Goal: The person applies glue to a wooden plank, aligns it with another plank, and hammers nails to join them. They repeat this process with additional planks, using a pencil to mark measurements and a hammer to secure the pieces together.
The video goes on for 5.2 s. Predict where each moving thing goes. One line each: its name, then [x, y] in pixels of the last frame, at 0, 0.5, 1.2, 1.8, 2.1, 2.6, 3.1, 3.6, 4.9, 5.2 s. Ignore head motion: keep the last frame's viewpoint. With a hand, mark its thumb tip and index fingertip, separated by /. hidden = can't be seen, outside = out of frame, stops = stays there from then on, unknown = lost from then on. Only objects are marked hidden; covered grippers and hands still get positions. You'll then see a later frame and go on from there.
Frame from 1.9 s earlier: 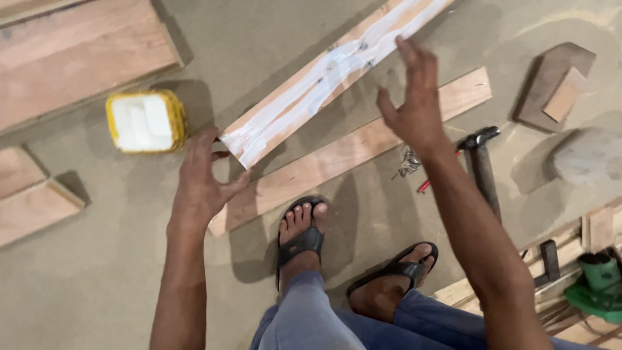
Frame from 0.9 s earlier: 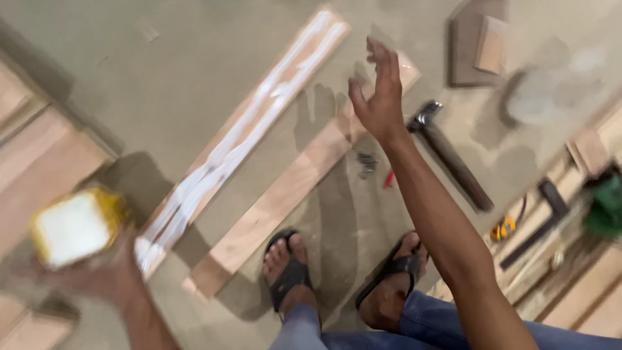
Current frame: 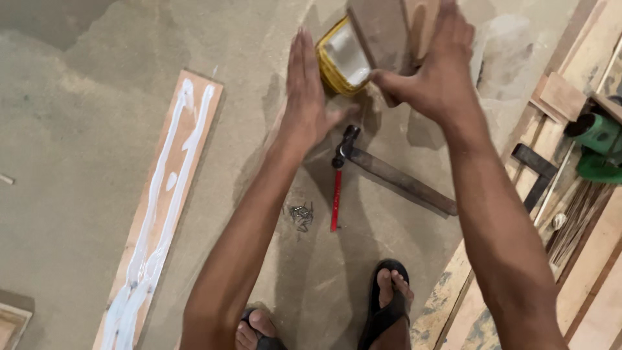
glue-coated wooden plank: [155, 228] [163, 231] [136, 283] hidden hidden hidden hidden hidden hidden hidden
wooden plank with nails: [238, 257] [238, 257] [184, 275] [114, 304] [123, 299] [127, 292] [128, 287] [126, 288] [104, 327] [120, 316]
yellow glue tub: [345, 56] [328, 71] stops
brown board with wooden block handle: [406, 39] [361, 36] stops
left hand: [353, 107]/[306, 32] [196, 216]/[131, 188] [221, 266]/[173, 256] [162, 290]/[107, 273] [173, 284]/[118, 268] [176, 283]/[121, 266] [172, 278]/[122, 263] [168, 282]/[120, 262] [136, 316]/[55, 285] [126, 229]/[118, 220]
right hand: [378, 81]/outside [291, 188]/[255, 136] [249, 223]/[195, 194] [231, 101]/[210, 88] [239, 110]/[222, 102] [243, 117]/[228, 105] [238, 116]/[227, 105] [246, 121]/[237, 111] [235, 151]/[209, 126] [266, 136]/[238, 122]

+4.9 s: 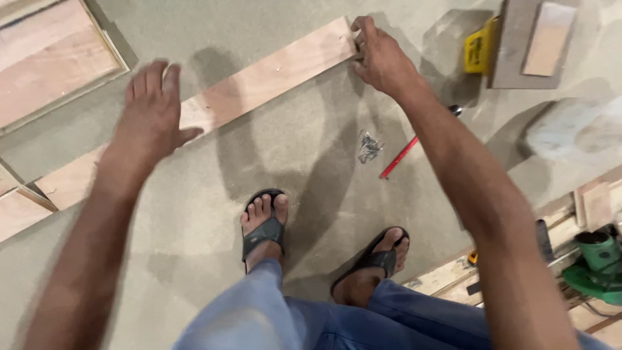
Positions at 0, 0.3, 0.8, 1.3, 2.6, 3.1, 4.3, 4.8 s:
wooden plank with nails: [204, 111] [219, 112] [197, 113] [191, 116] stops
ball-peen hammer: [455, 111] [455, 111] [455, 111] [455, 111] [455, 111] [450, 163] [385, 87] [365, 89]
left hand: [203, 131]/[176, 59] [276, 50]/[270, 40] [334, 78]/[325, 51] [322, 78]/[319, 57] [328, 70]/[322, 53] [328, 74]/[320, 57] stops
right hand: [353, 65]/[353, 31] [392, 68]/[382, 41] [349, 62]/[348, 44] [345, 59]/[345, 45] [344, 55]/[343, 41] [439, 164]/[470, 145] [378, 107]/[388, 96] [366, 107]/[378, 93]

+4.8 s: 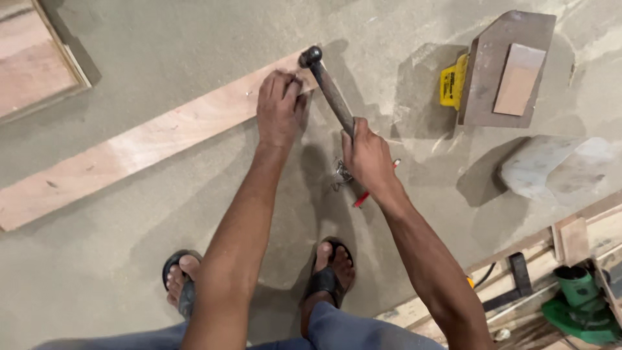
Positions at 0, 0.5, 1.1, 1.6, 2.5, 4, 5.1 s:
wooden plank with nails: [160, 137] [162, 137] [164, 136] [165, 137] [166, 134] [166, 135] [169, 113]
ball-peen hammer: [342, 115] [347, 116] [369, 112] [377, 121] [393, 109] [402, 113] [349, 68]
left hand: [306, 98]/[299, 84] [302, 111]/[300, 86] [294, 113]/[301, 87] [289, 114]/[299, 86] [320, 92]/[302, 58] [293, 98]/[281, 65] [274, 61]/[261, 47]
right hand: [342, 134]/[354, 120] [353, 130]/[362, 117] [363, 138]/[377, 125] [361, 140]/[377, 127] [386, 125]/[402, 110] [393, 116]/[412, 98] [345, 84]/[354, 47]

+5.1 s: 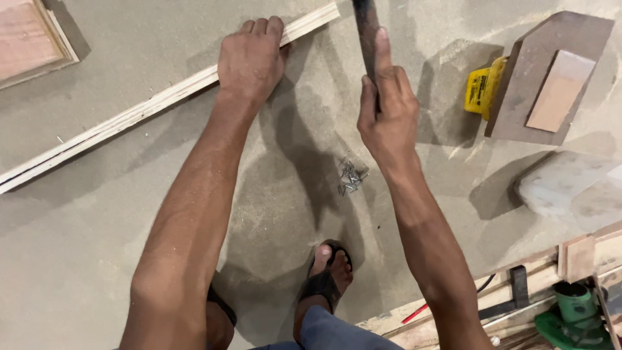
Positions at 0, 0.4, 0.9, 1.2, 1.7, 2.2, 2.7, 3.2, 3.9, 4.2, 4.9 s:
glue-coated wooden plank: [170, 100] [179, 146] [175, 143] hidden hidden hidden hidden hidden hidden hidden hidden
wooden plank with nails: [167, 94] [171, 119] [167, 121] [173, 114] [176, 114] [171, 117] [173, 116] [170, 117] [169, 113] stops
ball-peen hammer: [372, 63] [399, 118] [376, 130] [330, 132] [281, 150] [269, 158] [253, 148] [256, 144] [261, 152] [261, 149] [245, 154]
left hand: [287, 44]/[274, 28] [318, 85]/[288, 33] [251, 119]/[209, 72] [207, 129]/[158, 92] [202, 126]/[172, 92] [212, 127]/[182, 107] [210, 127]/[186, 109] [211, 128]/[185, 111] [205, 158]/[189, 124] [210, 163]/[196, 128] [212, 164]/[202, 133]
right hand: [365, 80]/[382, 40] [391, 120]/[414, 83] [367, 133]/[389, 92] [322, 136]/[328, 94] [272, 149]/[268, 109] [271, 176]/[277, 164] [258, 159]/[262, 146] [259, 159]/[266, 145] [252, 169]/[260, 155] [253, 174]/[263, 156] [247, 163]/[258, 144]

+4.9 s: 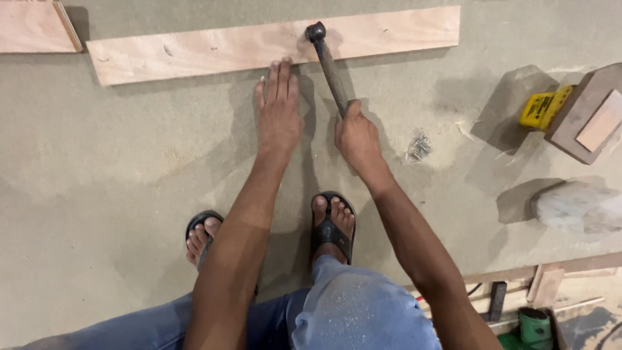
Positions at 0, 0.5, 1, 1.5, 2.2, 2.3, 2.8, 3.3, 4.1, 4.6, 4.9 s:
glue-coated wooden plank: hidden hidden hidden hidden hidden hidden [247, 79] [284, 74] [301, 74] [310, 75] [314, 73]
wooden plank with nails: [275, 45] [277, 43] [272, 52] [288, 49] [261, 58] [260, 58] [247, 72] [285, 67] [301, 68] [310, 69] [312, 66]
ball-peen hammer: [340, 99] [393, 113] [474, 118] [475, 107] [467, 108] [468, 106] [467, 107] [484, 111] [484, 173] [493, 122] [487, 130]
left hand: [287, 106]/[291, 75] [298, 71]/[293, 28] [316, 76]/[305, 29] [432, 60]/[431, 4] [413, 77]/[421, 33] [411, 73]/[424, 30] [397, 73]/[419, 57] [387, 75]/[417, 55] [417, 115]/[442, 96] [437, 95]/[439, 78] [439, 79]/[438, 73]
right hand: [339, 108]/[355, 94] [381, 125]/[387, 122] [455, 133]/[476, 126] [451, 121]/[482, 107] [446, 116]/[473, 106] [445, 114]/[472, 104] [446, 114]/[473, 104] [448, 117]/[482, 101] [455, 158]/[480, 148] [463, 131]/[479, 120] [419, 107]/[430, 103]

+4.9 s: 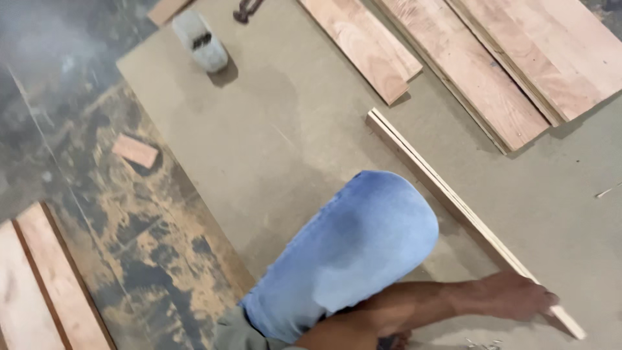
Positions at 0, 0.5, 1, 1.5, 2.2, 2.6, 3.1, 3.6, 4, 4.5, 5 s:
glue-coated wooden plank: [461, 216] [426, 188] [430, 183] [438, 184] hidden hidden hidden hidden [472, 198] [456, 191] [444, 180]
wooden plank with nails: [465, 212] [429, 185] [433, 181] [442, 182] [445, 180] [447, 183] [451, 183] [458, 192] [475, 195] [459, 189] [447, 178]
left hand: [542, 305]/[542, 303] [501, 276]/[540, 292] [487, 267]/[527, 288] [493, 259]/[529, 284] [502, 292]/[544, 273] [515, 299]/[544, 274] [515, 288]/[532, 282] [510, 281]/[519, 278] [522, 279]/[543, 289] [508, 272]/[537, 291] [505, 272]/[526, 285]
right hand: [502, 311]/[512, 319] outside outside outside outside [543, 314]/[590, 326] [535, 313]/[578, 312] [534, 303]/[558, 299] [546, 296]/[566, 295] outside outside

